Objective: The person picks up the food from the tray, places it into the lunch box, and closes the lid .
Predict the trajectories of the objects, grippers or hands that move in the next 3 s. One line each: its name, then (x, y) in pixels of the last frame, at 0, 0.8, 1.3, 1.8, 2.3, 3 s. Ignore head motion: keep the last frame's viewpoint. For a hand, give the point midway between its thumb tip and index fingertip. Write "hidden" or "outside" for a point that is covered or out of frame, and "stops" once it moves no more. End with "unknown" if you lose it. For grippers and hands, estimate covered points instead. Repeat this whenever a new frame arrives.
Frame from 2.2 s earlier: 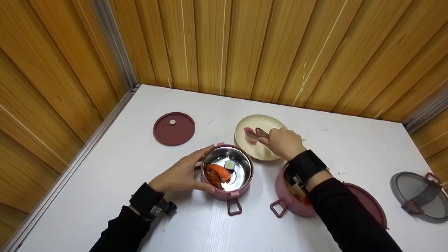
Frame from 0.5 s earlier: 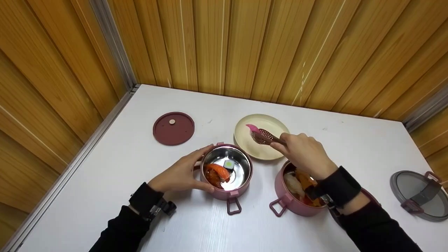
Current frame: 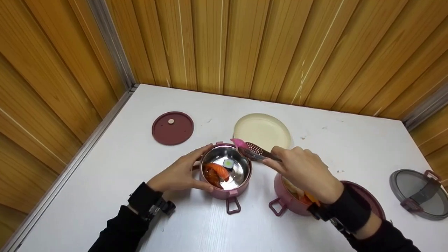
metal tongs: (266, 155) (248, 171) (249, 171) (251, 169) (265, 154) hidden
pink-topped sushi piece: (239, 144) (227, 165) (230, 168) (237, 171) (233, 173) (233, 173)
right hand: (274, 166) (259, 181) (256, 179) (260, 179) (273, 165) unknown

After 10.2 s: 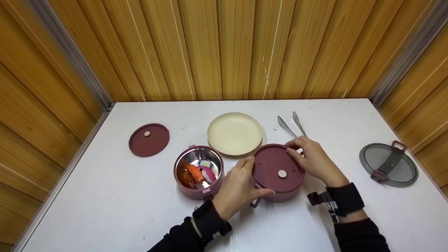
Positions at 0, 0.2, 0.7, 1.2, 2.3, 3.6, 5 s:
left hand: (268, 176) (269, 176) (269, 176) (277, 164) (277, 168) (277, 168) (275, 162)
right hand: (290, 151) (290, 152) (291, 152) (293, 154) (285, 166) stops

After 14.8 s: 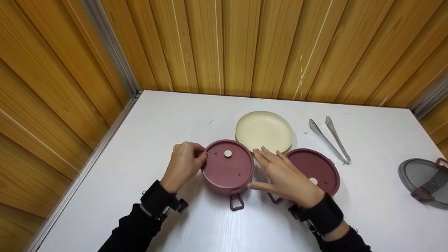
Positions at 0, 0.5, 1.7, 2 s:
left hand: (210, 156) (211, 155) (225, 163) unknown
right hand: (256, 170) (254, 168) (245, 165) unknown

